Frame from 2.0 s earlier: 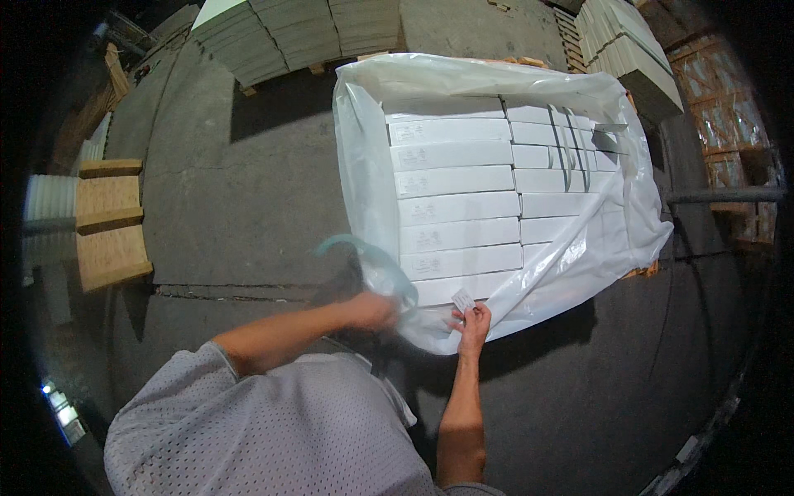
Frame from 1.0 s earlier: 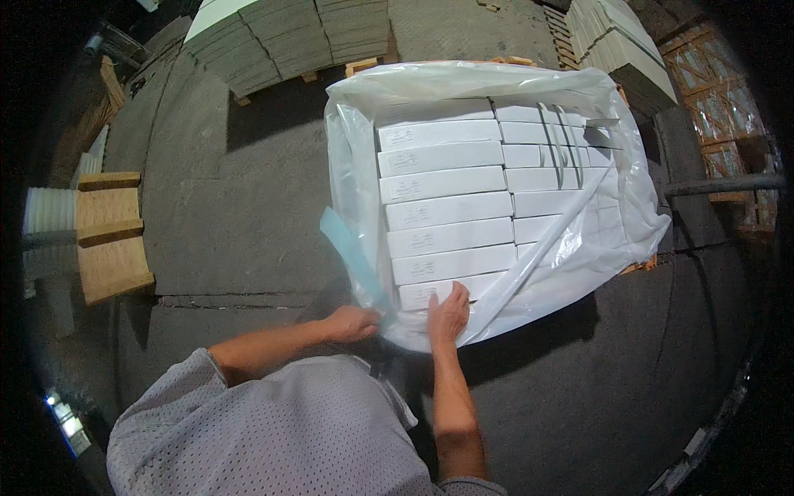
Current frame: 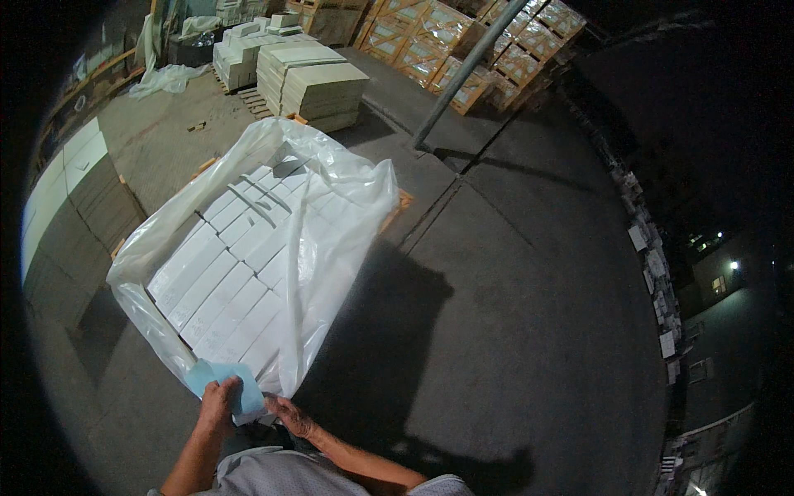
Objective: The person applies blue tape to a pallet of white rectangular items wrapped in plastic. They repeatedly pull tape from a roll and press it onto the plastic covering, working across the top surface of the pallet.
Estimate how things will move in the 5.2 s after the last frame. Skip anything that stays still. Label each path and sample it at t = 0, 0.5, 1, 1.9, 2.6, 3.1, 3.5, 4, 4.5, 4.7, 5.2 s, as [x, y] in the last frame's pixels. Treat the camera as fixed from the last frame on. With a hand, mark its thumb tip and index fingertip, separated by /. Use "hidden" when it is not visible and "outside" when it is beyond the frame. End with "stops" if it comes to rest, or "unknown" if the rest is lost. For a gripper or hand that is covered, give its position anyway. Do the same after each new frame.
blue label backing strip: [238, 384] [246, 400] [254, 388] [287, 364] [275, 327] [274, 256] [304, 264] [298, 281] [296, 279] [295, 284] [284, 295]
left hand: [235, 377]/[237, 382] [221, 355]/[231, 360] [217, 346]/[229, 352] [281, 359]/[283, 360] [272, 317]/[279, 322] [255, 252]/[261, 265] [282, 232]/[283, 243] [277, 260]/[290, 266] [296, 271]/[302, 280] [297, 277]/[304, 286] [292, 313]/[301, 314]
right hand: [264, 402]/[254, 401] [267, 436]/[267, 429] [302, 443]/[307, 433] [320, 316]/[314, 303] [343, 297]/[344, 289] [352, 310]/[358, 312] [327, 269]/[316, 268] [311, 289]/[312, 286] [320, 282]/[320, 265] [318, 286]/[315, 272] [316, 307]/[315, 301]

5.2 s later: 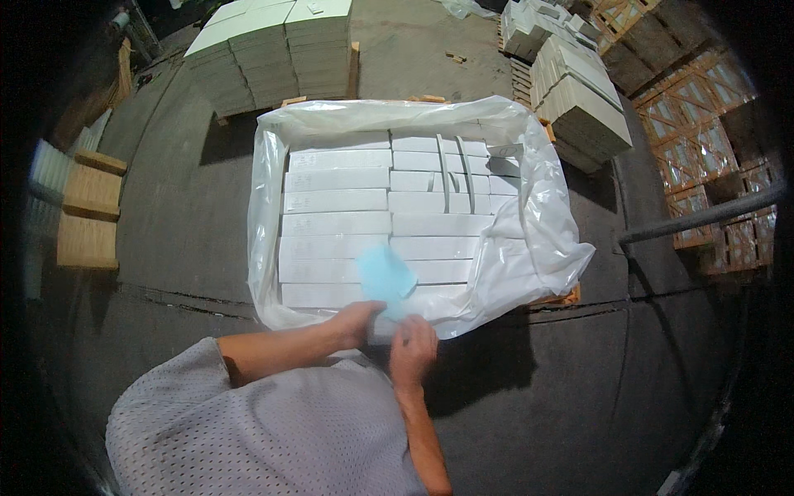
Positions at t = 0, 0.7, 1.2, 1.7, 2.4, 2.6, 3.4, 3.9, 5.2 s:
blue label backing strip: [390, 285] [332, 298] [332, 304] [327, 302] [348, 288] [365, 279] [399, 268] [401, 263] [287, 259]
small clear printed label: [397, 329] [424, 277] [421, 302] [417, 300] hidden hidden hidden hidden [413, 294]
left hand: [382, 303]/[389, 309] [323, 320]/[328, 324] [330, 323]/[338, 326] [315, 314]/[322, 316] [329, 290]/[338, 296] [350, 258]/[360, 266] [399, 272]/[399, 280] [406, 270]/[409, 280] [249, 238]/[256, 244]
right hand: [401, 326]/[406, 321] [437, 275]/[438, 274] [432, 300]/[435, 298] [422, 300]/[430, 293] [422, 286]/[419, 288] [416, 289]/[406, 285] [407, 304]/[417, 300] [419, 293]/[427, 280] [425, 276]/[433, 272]

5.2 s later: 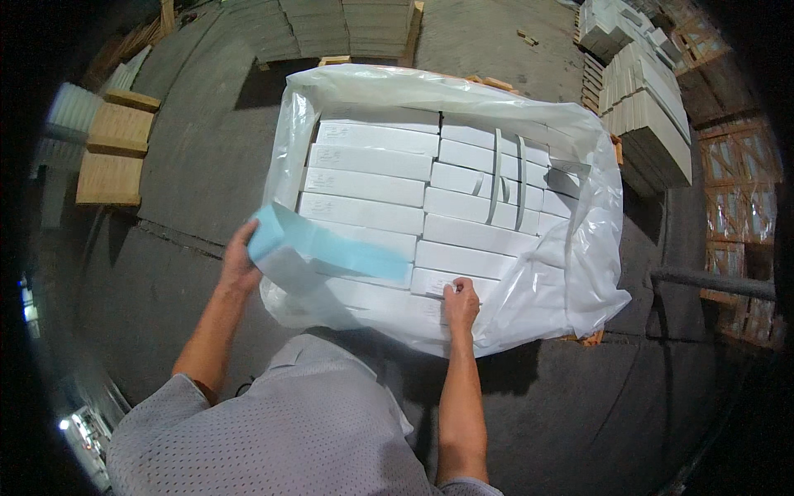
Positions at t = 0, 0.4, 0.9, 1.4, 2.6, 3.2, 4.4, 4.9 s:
blue label backing strip: [298, 248] [299, 245] [336, 258] [357, 251] [370, 250] [337, 251] [343, 245] [368, 236]
small clear printed label: hidden hidden hidden hidden [384, 321] [440, 270] [436, 258] [436, 258]
left hand: [256, 223]/[267, 225] [286, 242]/[291, 247] [338, 288]/[345, 294] [363, 285]/[369, 291] [372, 279]/[376, 285] [340, 266]/[350, 272] [349, 276]/[356, 283] [369, 245]/[380, 252]
right hand: [448, 286]/[457, 283] [444, 285]/[455, 280] [455, 285]/[470, 284] [450, 287]/[451, 281] [391, 321]/[395, 313] [453, 276]/[459, 274] [442, 253]/[438, 253] [404, 289]/[397, 280]

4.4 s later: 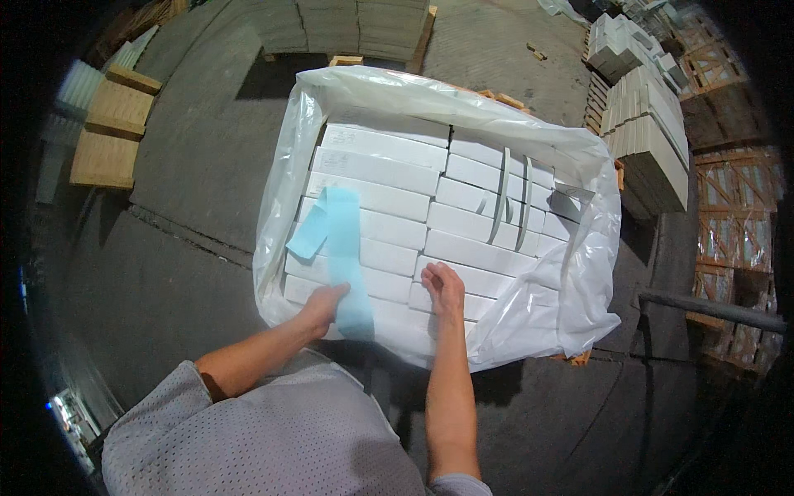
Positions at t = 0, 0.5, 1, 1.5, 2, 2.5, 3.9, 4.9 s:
blue label backing strip: [342, 254] [370, 249] [390, 241] [395, 254] [385, 248] [368, 244] [327, 254] [348, 247]
small clear printed label: hidden hidden hidden hidden hidden [389, 314] [444, 244] [442, 246]
left hand: [347, 286]/[353, 293] [372, 259]/[382, 266] [405, 281]/[409, 288] [404, 287]/[412, 295] [393, 284]/[399, 296] [371, 279]/[378, 290] [342, 288]/[352, 295] [358, 263]/[367, 267]
right hand: [441, 268]/[437, 268] [405, 306]/[398, 296] [410, 315]/[416, 307] [430, 322]/[437, 304] [415, 319]/[423, 304] [393, 313]/[398, 300] [451, 250]/[463, 245] [397, 308]/[403, 283]

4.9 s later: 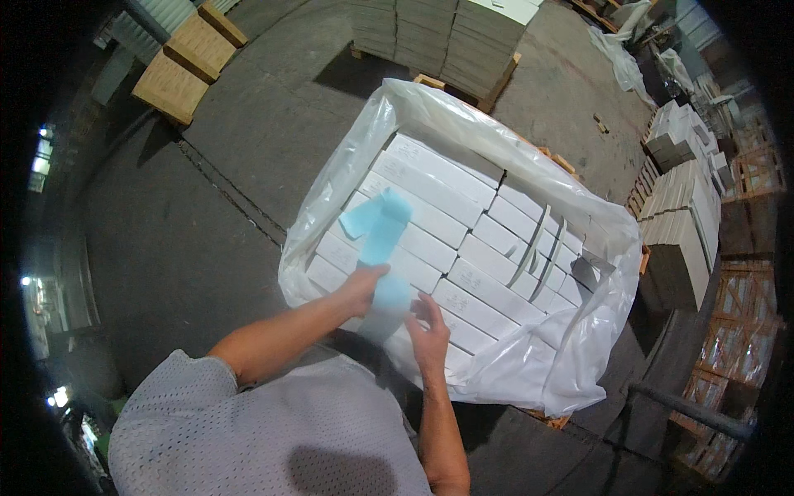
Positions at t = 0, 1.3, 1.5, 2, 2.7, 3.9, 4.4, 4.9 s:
small clear printed label: hidden [472, 269] [477, 257] stops
small clear printed label: hidden hidden hidden hidden hidden [410, 293] [452, 266] [489, 235]
left hand: [387, 266]/[393, 272] [377, 269]/[383, 277] [377, 278]/[380, 284] [377, 279]/[379, 286] [389, 262]/[394, 270] [390, 256]/[391, 264] [371, 247]/[376, 254] [368, 267]/[371, 272]
right hand: [409, 315]/[421, 296] [486, 269]/[489, 269] [491, 261]/[496, 260] [485, 261]/[495, 258] [469, 263]/[471, 260] [412, 296]/[420, 287] [462, 270]/[463, 271] [501, 241]/[508, 241]

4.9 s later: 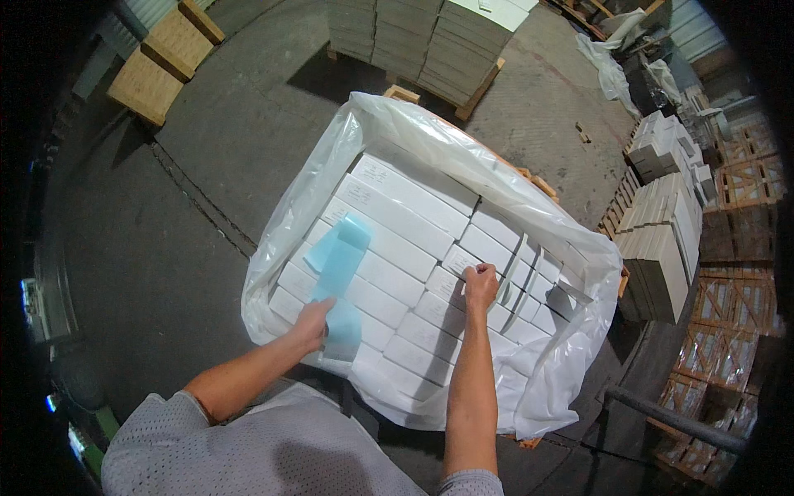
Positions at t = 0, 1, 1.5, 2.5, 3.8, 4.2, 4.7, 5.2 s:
blue label backing strip: [339, 275] [338, 274] [363, 284] [365, 263] [358, 256] [357, 254] [355, 251] [362, 250]
small clear printed label: hidden hidden hidden [407, 311] [479, 240] [477, 237] stops
left hand: [332, 298]/[336, 302] [338, 300]/[342, 305] [365, 228]/[376, 237] [398, 286]/[397, 295] [373, 264]/[377, 270] [372, 267]/[375, 276] [375, 267]/[377, 275] [383, 249]/[388, 259]
right hand: [473, 269]/[481, 269] [475, 257]/[471, 259] [379, 319]/[372, 311] [406, 310]/[417, 299] [487, 252]/[494, 253] [482, 250]/[492, 248] [472, 240]/[475, 240] [432, 262]/[432, 258]

